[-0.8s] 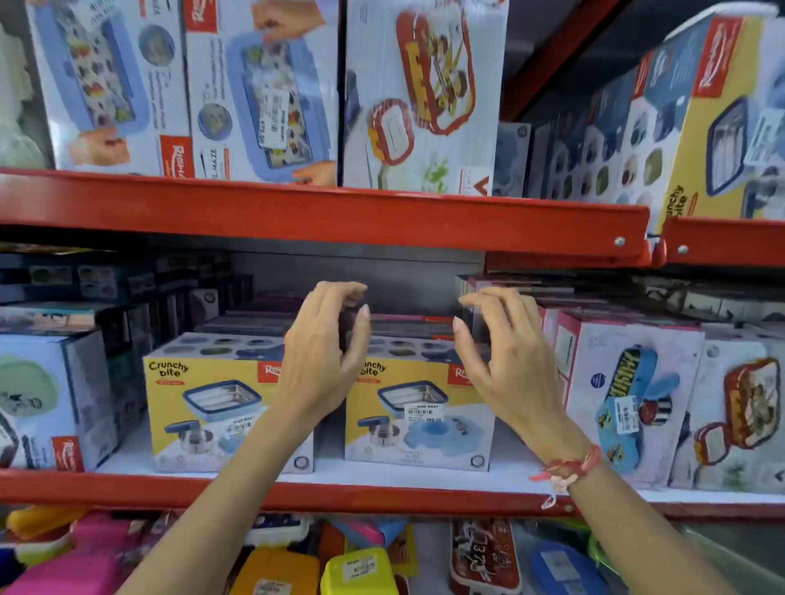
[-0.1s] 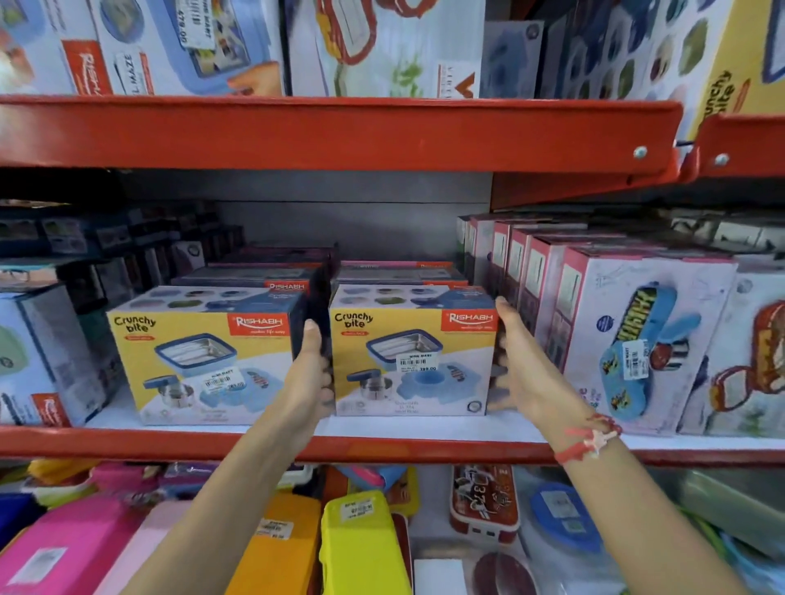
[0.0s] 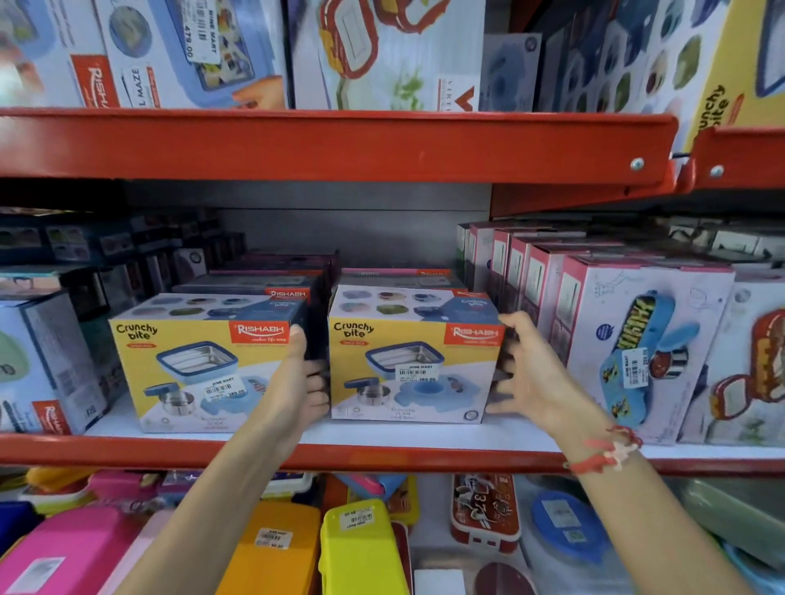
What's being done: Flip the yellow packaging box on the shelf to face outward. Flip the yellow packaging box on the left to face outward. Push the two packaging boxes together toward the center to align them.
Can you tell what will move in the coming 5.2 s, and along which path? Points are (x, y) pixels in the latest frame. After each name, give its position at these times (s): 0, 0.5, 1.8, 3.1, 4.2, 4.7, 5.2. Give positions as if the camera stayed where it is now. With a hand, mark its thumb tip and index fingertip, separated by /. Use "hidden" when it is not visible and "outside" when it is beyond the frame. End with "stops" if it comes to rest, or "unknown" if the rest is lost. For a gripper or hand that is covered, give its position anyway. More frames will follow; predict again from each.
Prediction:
yellow and dark Crunchy Bite box: (415, 356) (426, 345) (371, 356) stops
yellow and dark Crunchy Bite box: (211, 363) (211, 363) (211, 363) (181, 369) (196, 364) (192, 377) (190, 377)
left hand: (306, 327)/(332, 361) (330, 311)/(351, 331) (291, 369)/(287, 327) (75, 345)/(109, 364) (16, 363)/(92, 342) (2, 375)/(81, 350) (21, 389)/(51, 369)
right hand: (492, 317)/(467, 344) (530, 296)/(506, 308) (407, 349)/(417, 312) (208, 282)/(229, 271) (237, 343)/(292, 314) unknown

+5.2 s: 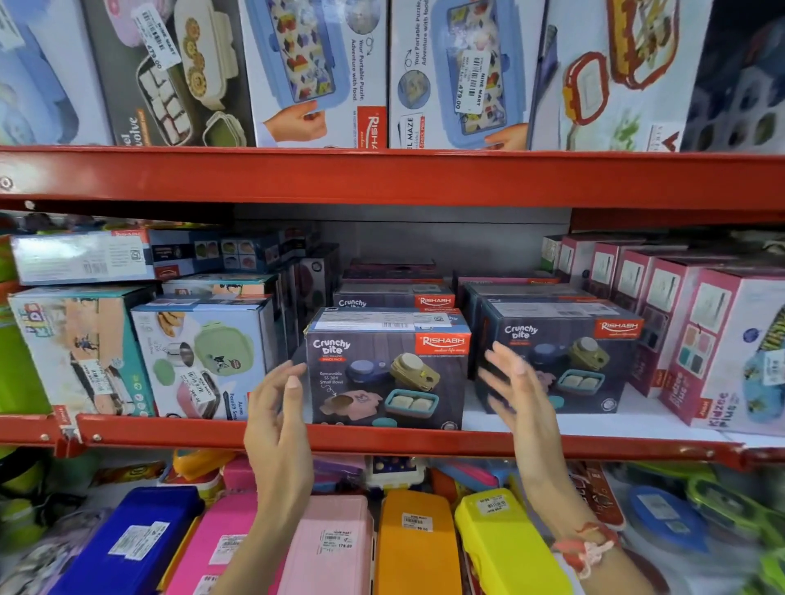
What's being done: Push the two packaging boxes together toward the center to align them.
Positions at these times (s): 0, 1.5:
yellow and dark Crunchy Bite box: (564, 357) (591, 378)
left hand: (291, 378)/(308, 362) (531, 396)/(499, 364)

